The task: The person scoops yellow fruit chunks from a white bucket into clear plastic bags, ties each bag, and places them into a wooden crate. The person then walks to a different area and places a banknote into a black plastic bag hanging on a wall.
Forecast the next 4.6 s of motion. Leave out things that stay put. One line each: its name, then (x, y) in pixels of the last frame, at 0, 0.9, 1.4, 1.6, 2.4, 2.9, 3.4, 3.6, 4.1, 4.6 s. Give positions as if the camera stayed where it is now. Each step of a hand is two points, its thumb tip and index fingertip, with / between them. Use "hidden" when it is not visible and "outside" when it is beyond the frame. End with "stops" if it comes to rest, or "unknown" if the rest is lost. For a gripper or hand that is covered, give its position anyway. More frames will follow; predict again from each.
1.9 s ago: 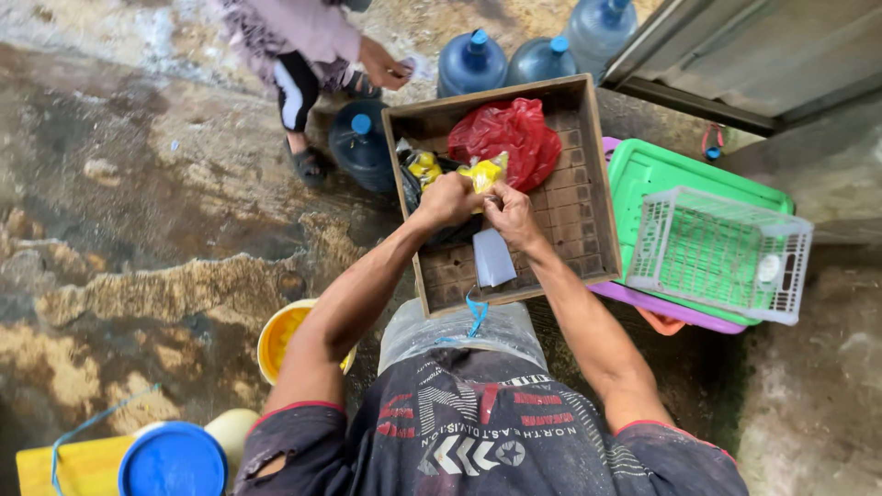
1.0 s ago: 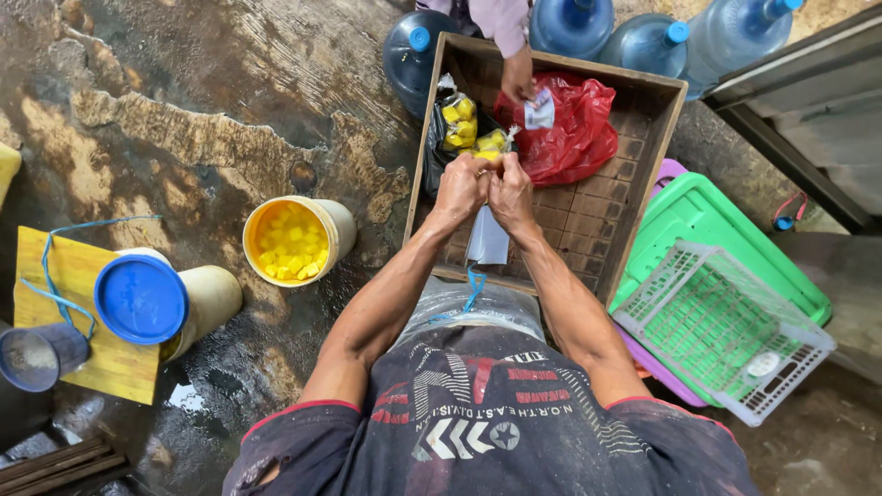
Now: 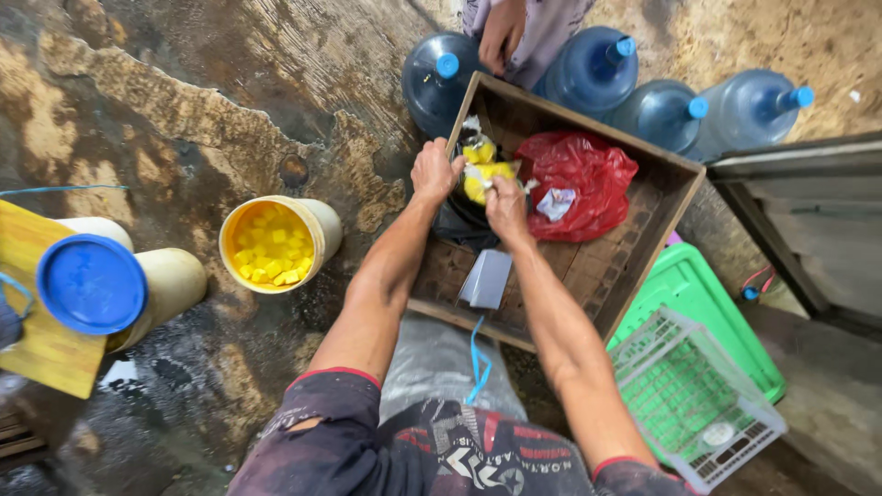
black plastic carrier bag: (462, 214) (492, 190) (498, 172) (502, 170) (509, 164) (536, 136) hidden hidden hidden hidden
purple banknote: (555, 204) (555, 204) (555, 204) (555, 204) (555, 204) (535, 201) (330, 307) (236, 415) outside (182, 431)
left hand: (463, 162)/(446, 150) (442, 158)/(443, 155) (444, 151)/(444, 154) (448, 148)/(447, 154) (473, 158)/(472, 162) (351, 341)/(350, 343) (302, 378)/(306, 372) (253, 392)/(262, 384) outside (184, 427)/(199, 422)
right hand: (493, 187)/(492, 181) (562, 199)/(561, 196) (552, 186)/(541, 165) (563, 193)/(553, 183) (586, 174)/(586, 173) (532, 202)/(528, 189) (348, 304)/(352, 307) (263, 408)/(262, 408) (147, 343)/(164, 341) (127, 283)/(142, 275)

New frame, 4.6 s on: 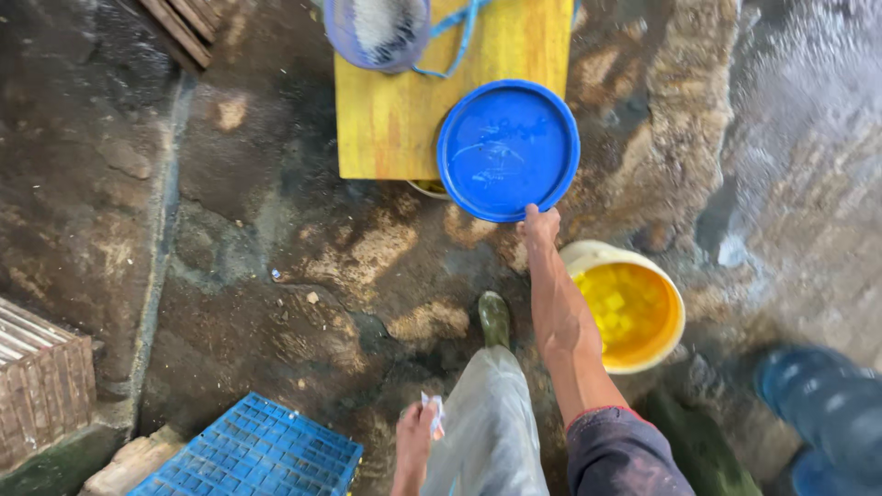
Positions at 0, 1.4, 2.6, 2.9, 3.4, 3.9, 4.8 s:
purple banknote: (433, 412) (86, 318) outside outside outside outside outside
left hand: (431, 402)/(437, 406) (145, 304)/(137, 299) outside outside outside outside outside
right hand: (528, 202)/(536, 205) (136, 290)/(144, 276) outside outside outside outside outside

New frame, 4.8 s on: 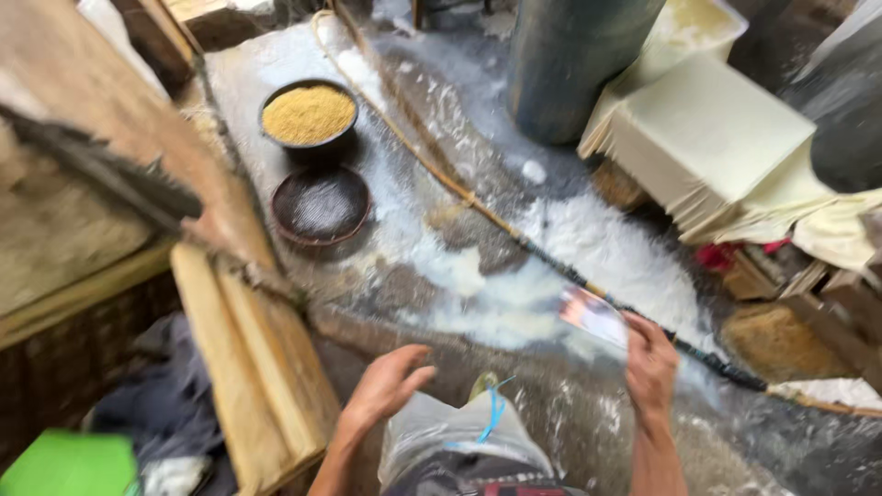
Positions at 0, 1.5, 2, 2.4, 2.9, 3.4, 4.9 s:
purple banknote: (595, 317) outside outside outside outside outside outside
left hand: (427, 372)/(422, 350) outside outside outside outside outside outside
right hand: (630, 332)/(625, 318) outside outside outside outside outside outside

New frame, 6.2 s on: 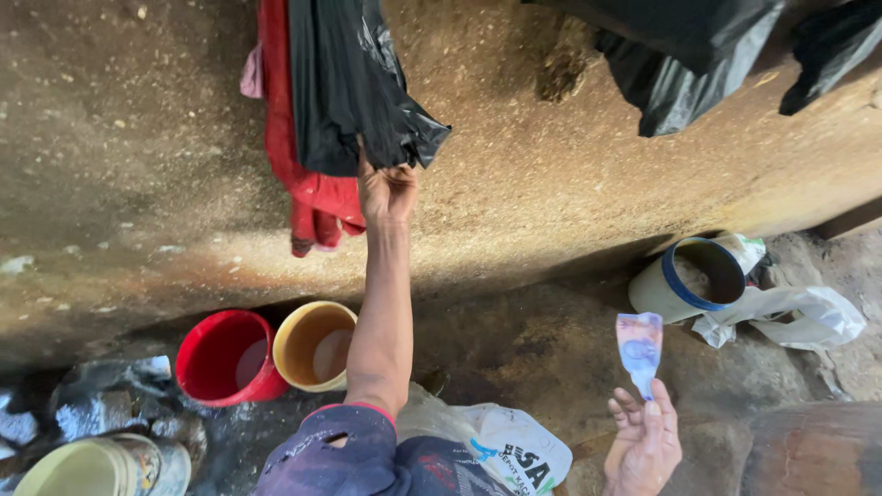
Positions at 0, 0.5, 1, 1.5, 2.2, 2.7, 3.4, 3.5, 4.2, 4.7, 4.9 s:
purple banknote: (639, 350) (652, 360) (647, 311) (468, 22) outside (352, 34) (362, 112) (350, 111) (424, 69) hidden hidden
black plastic bag with open mouth: (356, 90) (417, 80) (411, 79) (410, 91) (410, 66) (417, 93) (408, 69) (409, 75) (448, 79) (458, 82) (451, 88)
left hand: (366, 140)/(382, 133) (434, 141)/(442, 132) (420, 144)/(428, 129) (391, 167)/(402, 158) (401, 170)/(413, 158) (402, 165)/(409, 160) (362, 155)/(382, 145) (364, 149)/(382, 143) (377, 149)/(387, 146) (387, 164)/(372, 148) (385, 169)/(374, 156)
right hand: (655, 408)/(657, 387) (665, 418)/(668, 397) (652, 346)/(664, 342) (510, 69)/(511, 64) (413, 55)/(401, 29) (385, 82)/(366, 45) (387, 175)/(392, 175) (377, 184)/(379, 179) (454, 138)/(459, 131) (485, 98)/(481, 85) (462, 73)/(455, 61)

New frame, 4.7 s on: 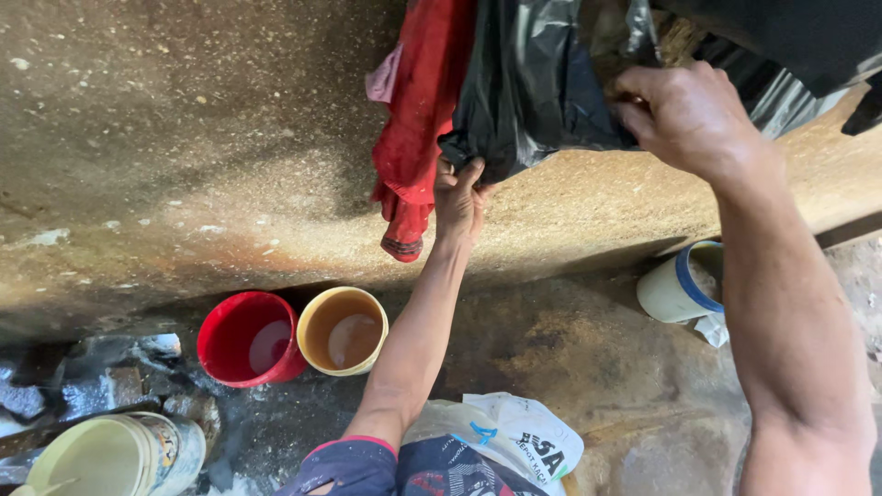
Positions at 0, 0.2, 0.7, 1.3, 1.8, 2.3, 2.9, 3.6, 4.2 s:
black plastic bag with open mouth: (544, 83) (535, 88) (467, 70) stops
small black plastic bag: (867, 107) (867, 107) hidden hidden outside outside outside outside outside
creased black plastic bag: (779, 94) (779, 94) (779, 94) (779, 94) (779, 94) (779, 94) (779, 94) outside outside
left hand: (479, 163)/(459, 145) (468, 167)/(453, 152) (480, 272)/(486, 277) (748, 248)/(703, 222) (867, 117)/(858, 115) (831, 103)/(828, 105) (791, 124)/(785, 120) (750, 98)/(693, 83) (738, 77)/(713, 59)
right hand: (620, 109)/(615, 95) (617, 85)/(611, 72) (578, 311)/(579, 300) outside (741, 372)/(734, 370) outside outside outside outside/(879, 64)

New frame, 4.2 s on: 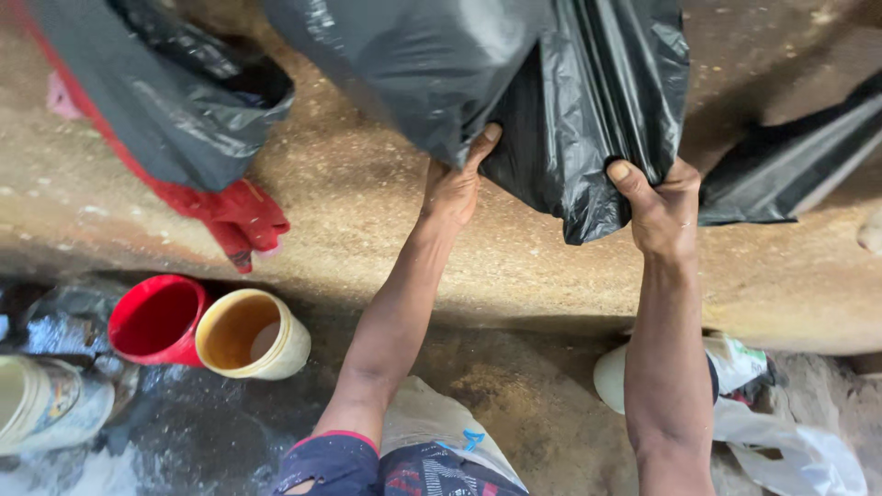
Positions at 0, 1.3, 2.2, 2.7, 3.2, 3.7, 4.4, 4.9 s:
black plastic bag with open mouth: (179, 96) (146, 96) (112, 95) (69, 79) (167, 85) (80, 93) (40, 99) (63, 98)
creased black plastic bag: (593, 124) (404, 148) stops
left hand: (489, 136)/(478, 111) (177, 166)/(191, 159) (170, 169)/(194, 152) (167, 157)/(192, 138) (204, 182)/(206, 164) (166, 182)/(168, 164) (115, 169)/(112, 139) (152, 177)/(160, 156)
right hand: (615, 168)/(619, 143) (186, 213)/(209, 195) (34, 21)/outside (189, 111)/(186, 104) (1, 47)/outside (148, 121)/(152, 96) (120, 106)/(163, 127) (151, 118)/(141, 116)

